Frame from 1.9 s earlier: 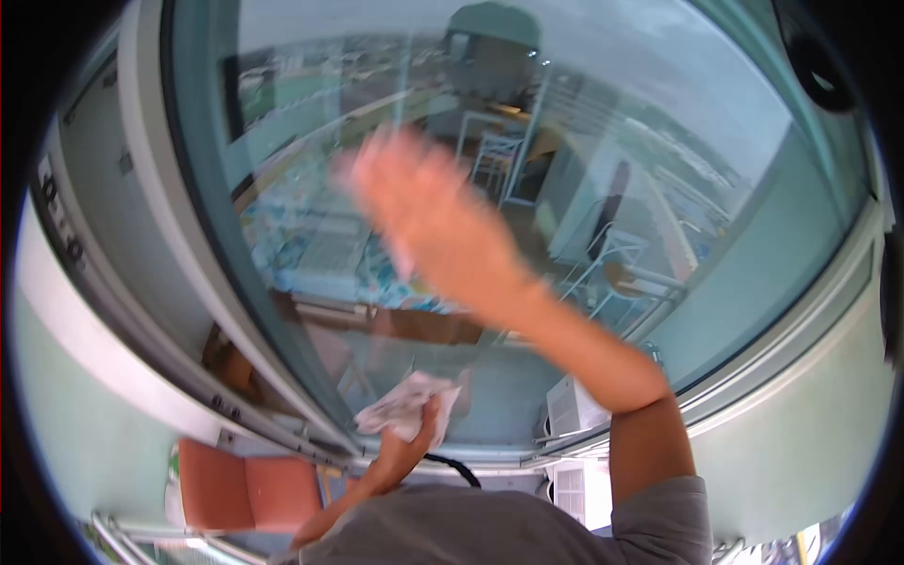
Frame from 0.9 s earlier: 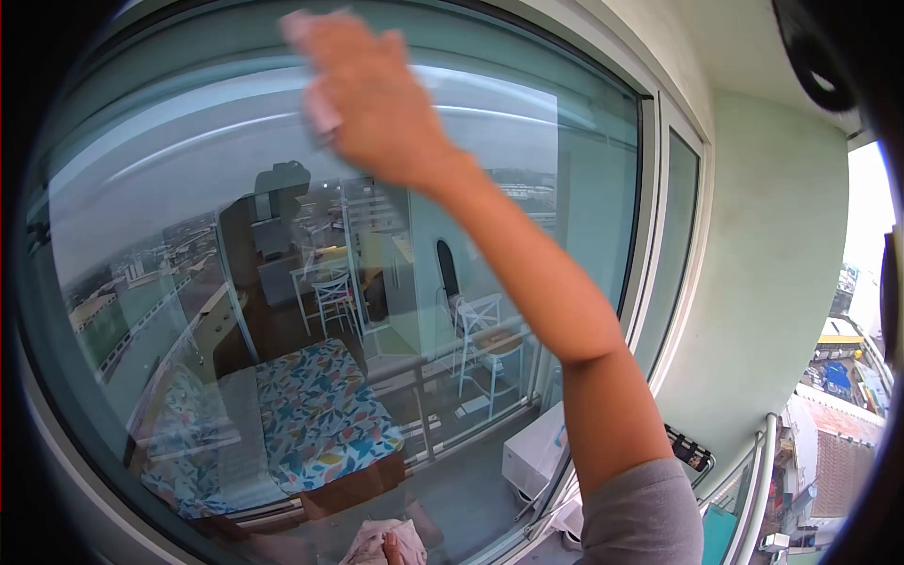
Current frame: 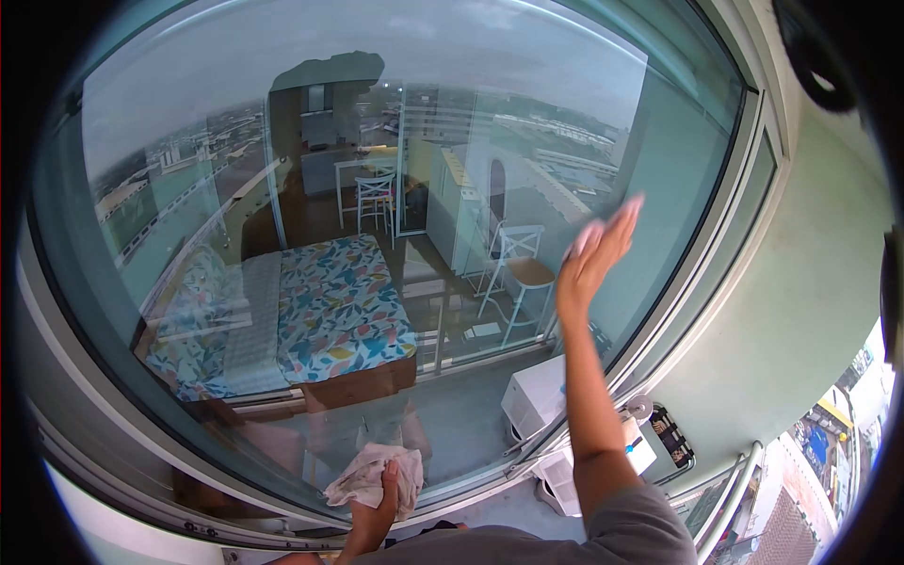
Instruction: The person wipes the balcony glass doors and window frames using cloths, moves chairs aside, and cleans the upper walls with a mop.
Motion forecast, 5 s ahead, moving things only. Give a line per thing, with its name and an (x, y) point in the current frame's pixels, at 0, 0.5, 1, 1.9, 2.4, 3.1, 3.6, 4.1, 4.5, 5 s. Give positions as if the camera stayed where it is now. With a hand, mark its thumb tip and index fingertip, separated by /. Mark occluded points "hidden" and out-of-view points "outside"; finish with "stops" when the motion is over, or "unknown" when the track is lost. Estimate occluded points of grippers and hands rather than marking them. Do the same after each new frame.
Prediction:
large pale pink rag: (376, 477) (357, 480) (341, 494) (303, 524) outside (368, 560) (375, 562) (374, 510) (393, 503) (389, 505)
small pink scalloped cloth: (600, 230) (491, 319) outside (166, 381) (277, 480) (310, 502) (345, 457) (442, 449) (441, 402) (521, 416)
left hand: (390, 467)/(392, 466) (373, 469)/(373, 465) (360, 479)/(360, 474) (313, 508)/(319, 500) (346, 559)/(351, 559) (368, 549)/(356, 549) (369, 549)/(365, 552) (386, 507)/(377, 505) (398, 497)/(398, 493) (389, 497)/(388, 492)
right hand: (600, 231)/(635, 207) (502, 320)/(471, 292) outside (187, 398)/(149, 390) (299, 484)/(277, 485) (328, 506)/(310, 506) (361, 462)/(338, 462) (434, 449)/(448, 435) (429, 411)/(456, 392) (518, 413)/(539, 411)

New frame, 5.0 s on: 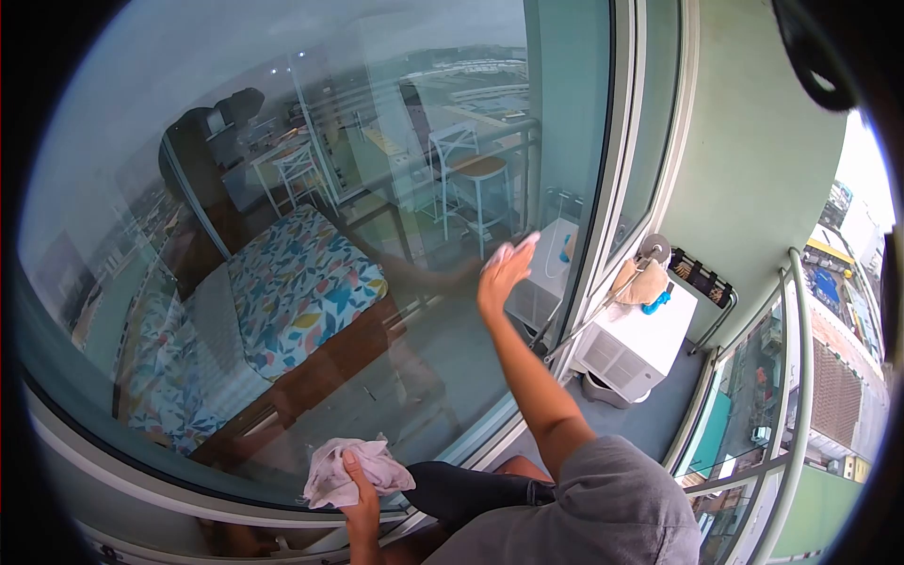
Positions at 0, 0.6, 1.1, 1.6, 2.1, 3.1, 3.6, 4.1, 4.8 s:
large pale pink rag: (356, 472) (369, 502) (382, 536) (380, 534) (376, 529) hidden hidden hidden (371, 511)
small pink scalloped cloth: (511, 253) (591, 180) (239, 163) (245, 388) hidden hidden hidden hidden (189, 474)
left hand: (348, 456)/(348, 449) (361, 490)/(361, 490) (388, 526)/(388, 529) (379, 508)/(378, 512) (372, 502)/(371, 506) unknown
right hand: (505, 248)/(534, 236) (580, 174)/(579, 174) (234, 163)/(234, 85) (275, 392)/(233, 406) unknown

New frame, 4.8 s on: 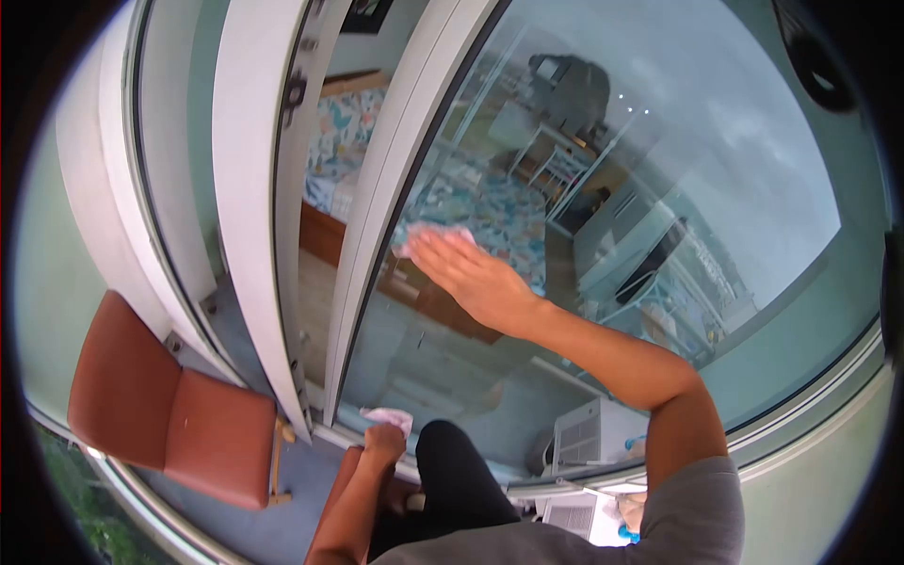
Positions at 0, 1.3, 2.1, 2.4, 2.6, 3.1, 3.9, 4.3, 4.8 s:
large pale pink rag: (388, 420) (370, 431) (369, 504) (464, 505) (485, 533) outside (413, 545) (405, 534) outside
small pink scalloped cloth: (434, 239) (614, 357) (623, 430) (613, 424) (536, 443) (479, 548) (439, 432) (603, 320) (417, 445)
brown leather bar chair: (343, 487) (343, 487) (343, 487) (343, 487) (343, 487) (343, 487) (343, 487) (343, 487) (348, 520)
left hand: (400, 437)/(395, 438) (384, 435)/(372, 439) (378, 507)/(371, 507) (464, 509)/(458, 501) (475, 528)/(471, 517) outside/(462, 552) (396, 538)/(394, 533) (388, 529)/(383, 525) outside
right hand: (463, 268)/(427, 234) (617, 348)/(624, 331) (623, 427)/(633, 421) (602, 433)/(605, 422) (540, 449)/(532, 442) (487, 544)/(481, 537) (445, 432)/(431, 428) (554, 326)/(564, 316) (425, 448)/(415, 441)

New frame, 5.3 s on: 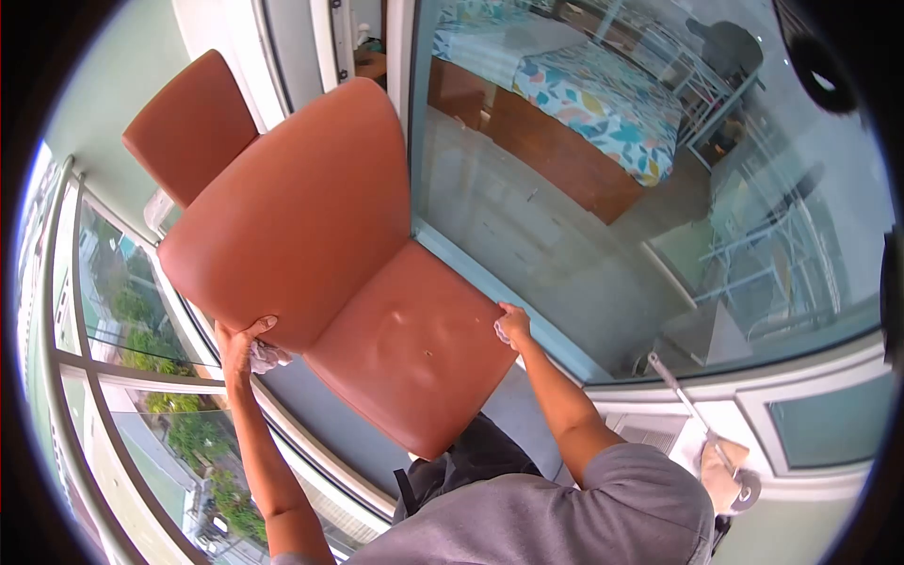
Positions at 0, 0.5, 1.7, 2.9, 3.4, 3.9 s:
large pale pink rag: (264, 355) (222, 370) (559, 439) (805, 223) (572, 257) (645, 113)
small pink scalloped cloth: (501, 329) (441, 316) (493, 359) (552, 365) (452, 278) (442, 279)
brown leather bar chair: (346, 282) (299, 288) stops
left hand: (269, 321)/(247, 297) (209, 332)/(188, 316) (463, 349)/(497, 331) (547, 353)/(548, 352) (452, 266)/(450, 270) (439, 271)/(433, 270)
right hand: (500, 322)/(496, 302) (443, 315)/(438, 297) (571, 408)/(572, 365) (817, 226)/(819, 200) (571, 272)/(559, 253) (654, 116)/(633, 89)

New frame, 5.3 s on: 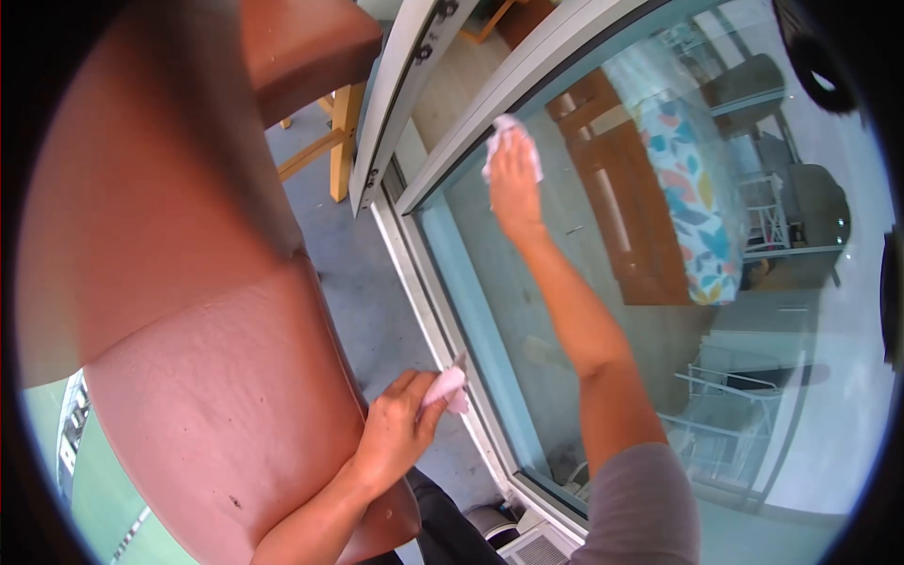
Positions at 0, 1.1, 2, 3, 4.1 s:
large pale pink rag: (510, 150) (477, 292) (467, 325) (574, 430) (806, 450)
small pink scalloped cloth: (448, 388) (458, 396) (444, 432) (446, 424) (457, 442)
left hand: (444, 394)/(433, 389) (443, 412)/(440, 402) (462, 432)/(447, 414) (465, 428)/(460, 408) (474, 448)/(465, 426)
right hand: (499, 174)/(503, 136) (476, 311)/(472, 288) (466, 335)/(465, 318) (561, 435)/(563, 425) (809, 441)/(829, 457)

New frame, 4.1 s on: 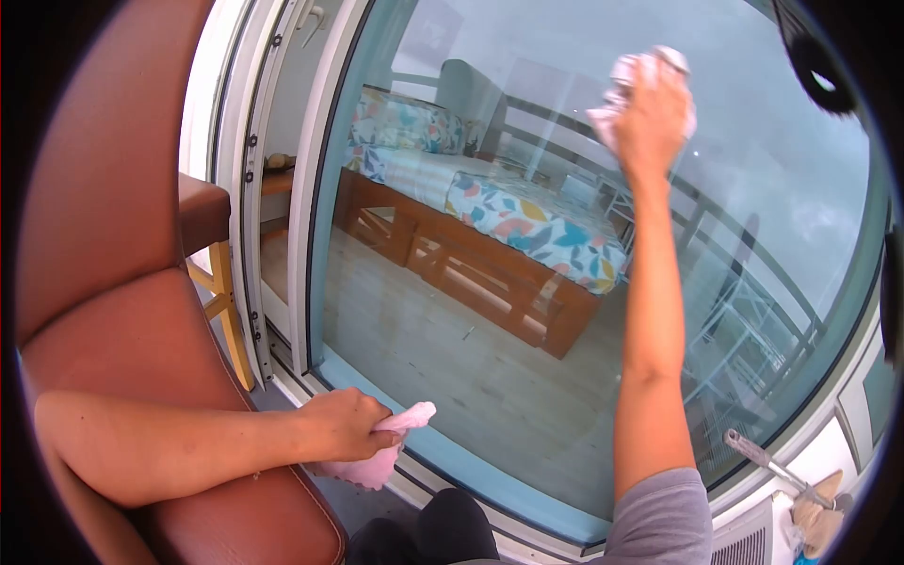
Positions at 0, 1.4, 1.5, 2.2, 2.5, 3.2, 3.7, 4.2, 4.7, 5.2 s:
large pale pink rag: (640, 99) (316, 344) (314, 356) (452, 444) (651, 322) (506, 477) (729, 334) (665, 424) (843, 291) (807, 361)
small pink scalloped cloth: (376, 448) (285, 460) (284, 458) (386, 451) (489, 439) (549, 389) (565, 422) (716, 467) (783, 448) (788, 449)
metal-handled mop: (787, 476) (787, 476) (787, 476) (787, 476) (787, 476) (787, 476) (787, 476) (787, 473) (824, 452) (829, 458)
left hand: (394, 438)/(378, 431) (348, 468)/(339, 464) (349, 462)/(339, 460) (359, 458)/(350, 445) (471, 431)/(491, 430) (560, 379)/(548, 367) (566, 411)/(563, 406) (744, 428)/(735, 432) (811, 404)/(804, 408) (819, 405)/(811, 413)
right hand: (633, 97)/(639, 64) (319, 364)/(315, 349) (322, 377)/(319, 365) (458, 459)/(445, 446) (644, 341)/(650, 310) (511, 491)/(497, 477) (711, 347)/(741, 324) (637, 450)/(657, 430) (841, 289)/(855, 270) (819, 324)/(839, 321)

